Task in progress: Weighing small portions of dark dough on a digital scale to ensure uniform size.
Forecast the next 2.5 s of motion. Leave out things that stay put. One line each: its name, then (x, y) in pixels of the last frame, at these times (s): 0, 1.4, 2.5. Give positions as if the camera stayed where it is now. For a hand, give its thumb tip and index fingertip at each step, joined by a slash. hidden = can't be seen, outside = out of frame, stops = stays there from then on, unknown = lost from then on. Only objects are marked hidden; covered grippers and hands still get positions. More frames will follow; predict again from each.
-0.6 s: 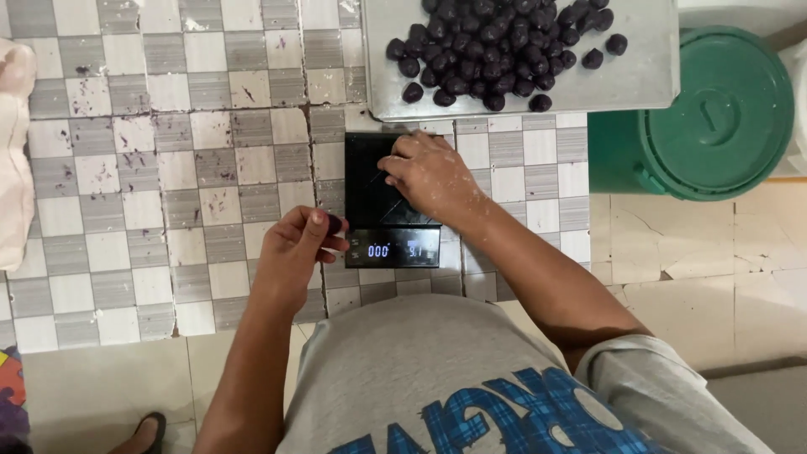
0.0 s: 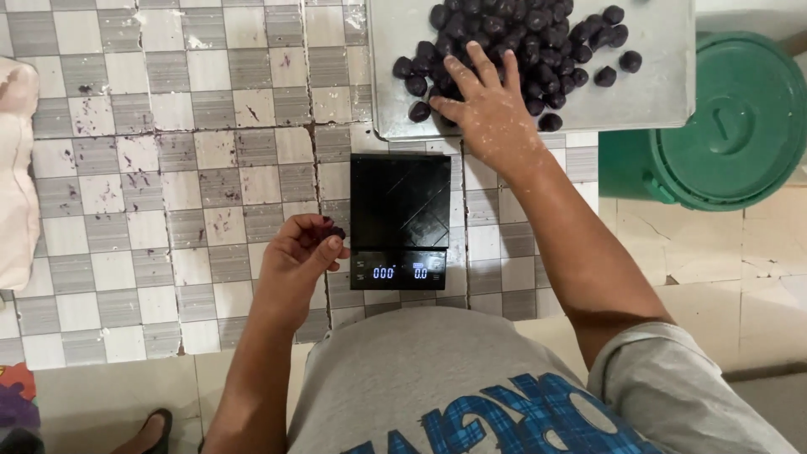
small piece of dark dough: (332, 235) (328, 259) (351, 249)
dark dough ball: (420, 111) (420, 111) (384, 228)
left hand: (336, 242)/(328, 228) (335, 264)/(333, 242) (379, 248)/(372, 242)
right hand: (463, 118)/(434, 98) (423, 224)/(418, 193) (388, 248)/(388, 228)

